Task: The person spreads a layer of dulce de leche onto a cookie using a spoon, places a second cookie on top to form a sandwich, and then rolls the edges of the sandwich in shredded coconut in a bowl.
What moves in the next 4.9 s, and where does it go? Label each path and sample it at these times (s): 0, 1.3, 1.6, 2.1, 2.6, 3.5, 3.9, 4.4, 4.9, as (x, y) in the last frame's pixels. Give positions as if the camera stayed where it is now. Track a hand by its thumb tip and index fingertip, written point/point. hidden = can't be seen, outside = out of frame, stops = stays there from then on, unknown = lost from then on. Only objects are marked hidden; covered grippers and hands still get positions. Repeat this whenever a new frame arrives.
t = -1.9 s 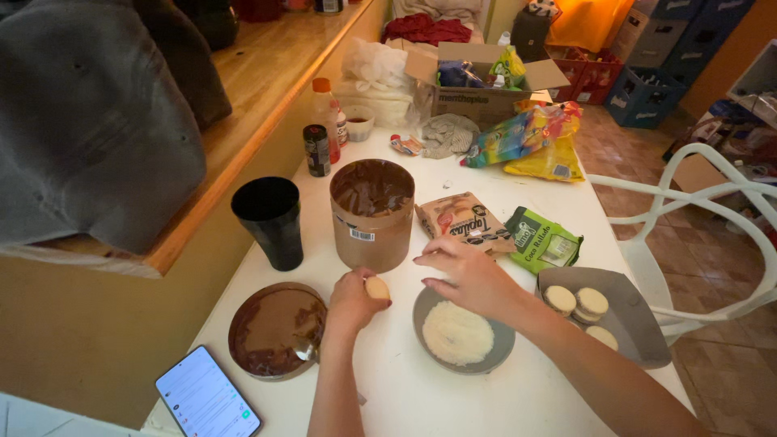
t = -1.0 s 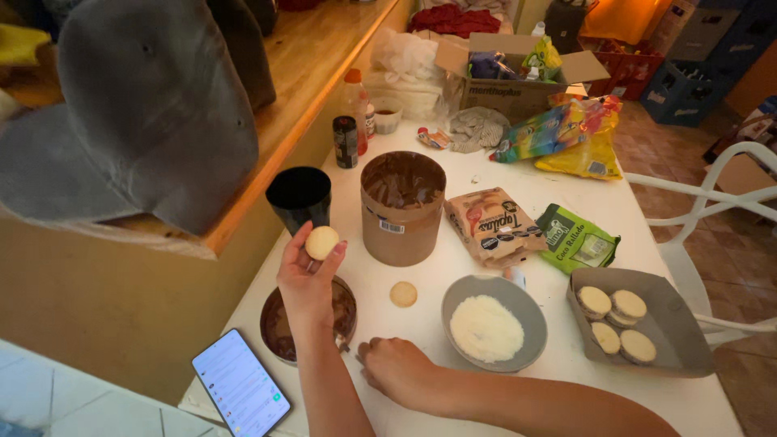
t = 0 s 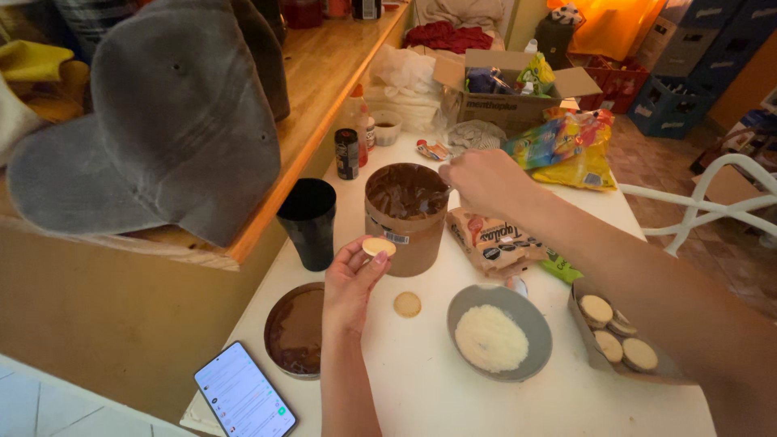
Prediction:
round pale cookie (sandwich base): (379, 246) (388, 248) (387, 248) (411, 256) (411, 255) (416, 255) (390, 244) (392, 247) (398, 246)
metal spoon: (441, 191) (438, 201) (430, 200) (438, 251) (442, 261) (462, 266) (471, 231) (447, 215) (428, 203)
left hand: (384, 256)/(369, 236) (395, 256)/(380, 238) (392, 257)/(380, 238) (408, 270)/(408, 243) (404, 265)/(414, 235) (407, 268)/(415, 236) (383, 260)/(387, 231) (376, 255)/(387, 230) (380, 248)/(389, 229)
right hand: (463, 187)/(463, 187) (458, 188)/(462, 197) (452, 185)/(451, 204) (469, 255)/(459, 263) (467, 275)/(461, 268) (484, 278)/(482, 276) (506, 243)/(493, 235) (438, 203)/(433, 199) (432, 193)/(438, 197)

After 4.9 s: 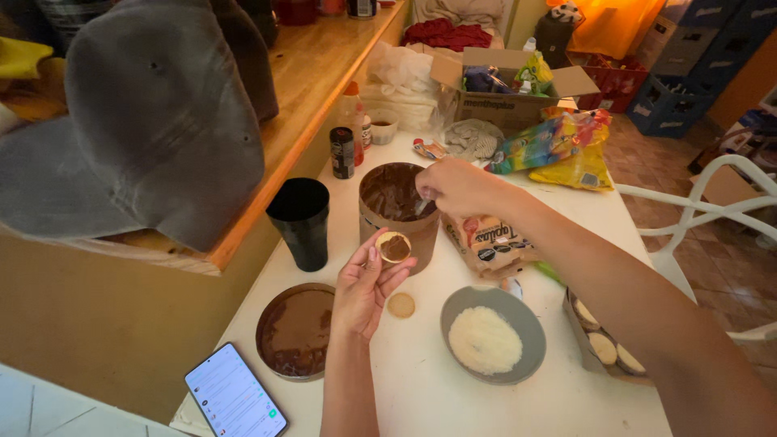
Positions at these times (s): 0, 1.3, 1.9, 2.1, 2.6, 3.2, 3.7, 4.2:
round pale cookie (sandwich base): (393, 248) (428, 270) (430, 271) (428, 272) (426, 270) (444, 289) (428, 278) (445, 294)
metal spoon: (424, 204) (468, 266) (471, 278) (473, 278) (520, 250) (536, 249) (497, 267) (502, 269)
left hand: (374, 250)/(384, 231) (422, 286)/(424, 251) (426, 284)/(432, 253) (425, 286)/(432, 251) (419, 290)/(429, 251) (435, 308)/(446, 267) (414, 288)/(428, 257) (427, 310)/(443, 273)
right hand: (428, 194)/(434, 199) (500, 274)/(485, 271) (497, 298)/(490, 289) (501, 298)/(494, 291) (550, 277)/(548, 274) (550, 239)/(543, 234) (537, 260)/(530, 259) (537, 264)/(525, 258)

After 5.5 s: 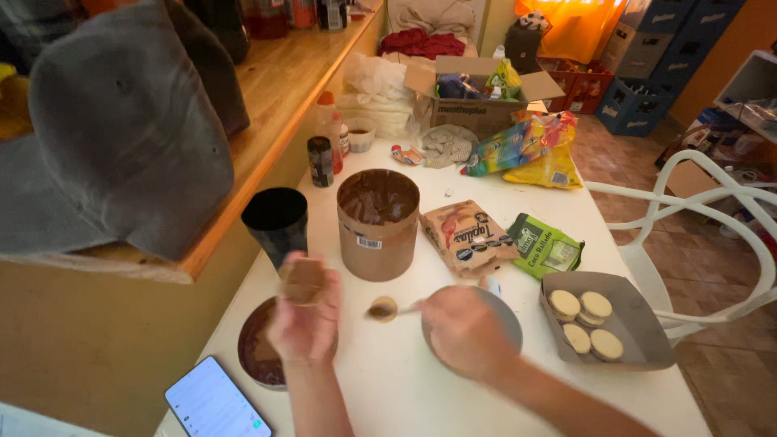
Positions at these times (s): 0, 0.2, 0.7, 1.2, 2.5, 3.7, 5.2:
round pale cookie (sandwich base): (302, 280) (266, 284) (298, 271) (367, 264) (417, 265) (460, 291) (466, 287)
round pale cookie (sandwich top): (384, 308) (384, 308) (402, 290) (422, 270) (426, 259) (461, 280) (466, 278)
metal spoon: (403, 311) (333, 333) (335, 346) stops
left hand: (291, 305)/(301, 259) (256, 308)/(263, 258) (279, 293)/(290, 247) (375, 283)/(355, 244) (428, 285)/(406, 251) (462, 302)/(455, 280) (473, 297)/(464, 281)
right hand: (435, 311)/(417, 305) (353, 342)/(349, 336) (382, 319)/(373, 293) (429, 277)/(428, 265) (451, 296)/(428, 252) (468, 302)/(469, 273) (473, 291)/(470, 276)

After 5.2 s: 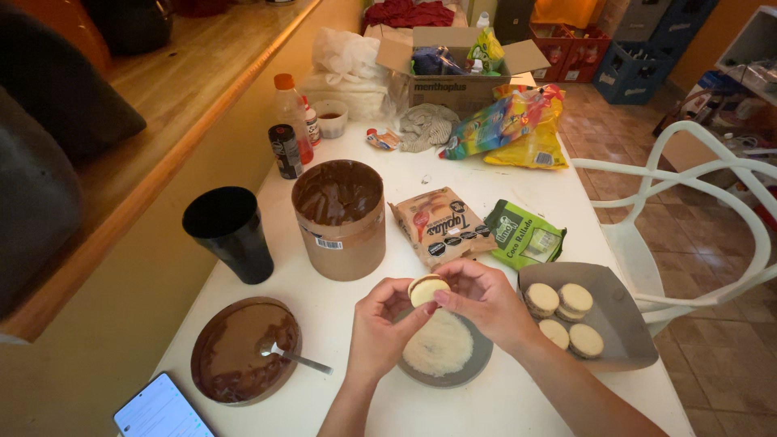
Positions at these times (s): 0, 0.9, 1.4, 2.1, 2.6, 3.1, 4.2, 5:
round pale cookie (sandwich base): (429, 293) (416, 288) (311, 274) (304, 292) (379, 305) (388, 306) (397, 305) (389, 296)
round pale cookie (sandwich top): (427, 284) (416, 282) (314, 269) (308, 284) (382, 295) (391, 296) (401, 297) (393, 288)
metal spoon: (295, 357) (295, 357) (267, 350) (343, 329) (446, 276) (444, 298) (451, 300) (452, 307)
left hand: (435, 305)/(426, 287) (417, 294)/(413, 280) (313, 280)/(308, 269) (311, 295)/(296, 276) (387, 312)/(380, 289) (397, 311)/(389, 291) (405, 304)/(402, 287) (390, 291)/(379, 282)
right hand: (436, 297)/(435, 280) (437, 293)/(436, 270) (323, 369)/(319, 364) (368, 338)/(375, 352) (479, 290)/(471, 301) (477, 300)/(475, 323) (482, 301)/(483, 326) (488, 301)/(490, 329)

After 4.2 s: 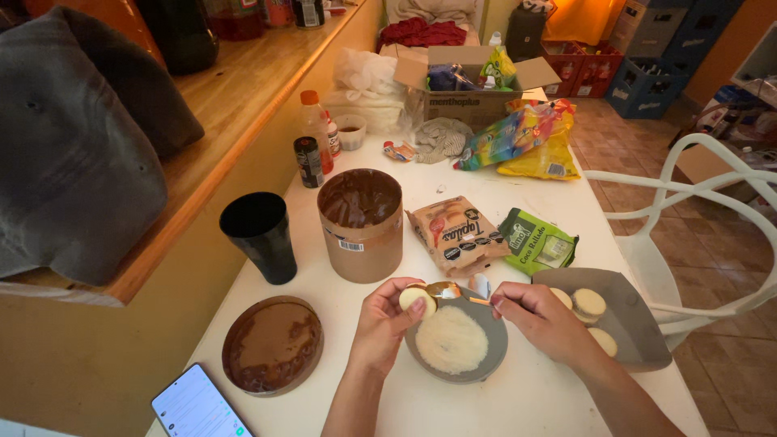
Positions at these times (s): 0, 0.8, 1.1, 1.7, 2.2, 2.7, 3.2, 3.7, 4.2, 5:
round pale cookie (sandwich base): (416, 302) (409, 294) (411, 294) (407, 296) (408, 297) (422, 301) (424, 304) (411, 294) (398, 288) (239, 304)
round pale cookie (sandwich top): (420, 295) (412, 287) (415, 288) (410, 290) (412, 291) (423, 293) (422, 295) (413, 287) (402, 281) (241, 296)
metal spoon: (467, 297) (468, 303) (472, 297) (469, 303) (469, 301) (476, 295) (470, 294) (470, 294) (456, 308) (306, 357)
left hand: (424, 301)/(420, 285) (410, 289)/(399, 281) (418, 293)/(411, 273) (411, 290)/(406, 281) (416, 294)/(411, 278) (436, 308)/(427, 286) (436, 310)/(427, 291) (423, 296)/(413, 284) (399, 287)/(398, 281) (241, 305)/(238, 301)
right hand: (497, 298)/(498, 323) (503, 299)/(505, 325) (503, 296)/(503, 320) (495, 304)/(499, 330) (501, 300)/(503, 326) (507, 294)/(507, 320) (501, 296)/(504, 321) (501, 297)/(503, 323) (486, 309)/(494, 335) (329, 355)/(345, 364)

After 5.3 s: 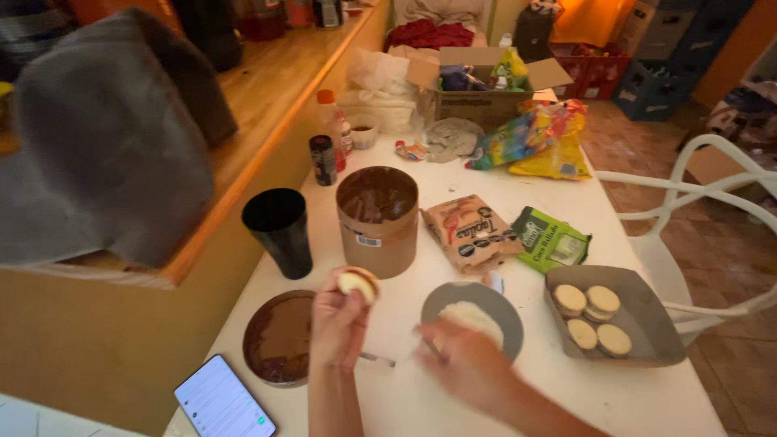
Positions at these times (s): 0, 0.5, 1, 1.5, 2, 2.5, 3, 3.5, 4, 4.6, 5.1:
round pale cookie (sandwich base): (356, 286) (444, 297) (462, 316) (475, 335) (459, 334) (458, 342) (456, 342) (455, 343) (454, 344) (451, 340) (600, 307)
round pale cookie (sandwich top): (362, 279) (447, 287) (465, 310) (476, 329) (462, 329) (459, 335) (457, 335) (457, 336) (455, 338) (451, 333) (601, 302)
left hand: (362, 288)/(355, 272) (444, 303)/(439, 288) (429, 289)/(420, 277) (429, 290)/(422, 280) (429, 291)/(423, 281) (431, 292)/(422, 279) (430, 293)/(421, 279) (430, 293)/(422, 279) (431, 293)/(422, 279) (429, 292)/(420, 279) (426, 294)/(418, 285)
right hand: (414, 350)/(417, 334) (452, 309)/(454, 289) (463, 323)/(472, 313) (475, 338)/(477, 328) (463, 342)/(470, 329) (460, 350)/(454, 320) (456, 345)/(453, 320) (456, 348)/(450, 313) (450, 350)/(447, 315) (454, 350)/(448, 318) (595, 308)/(603, 281)

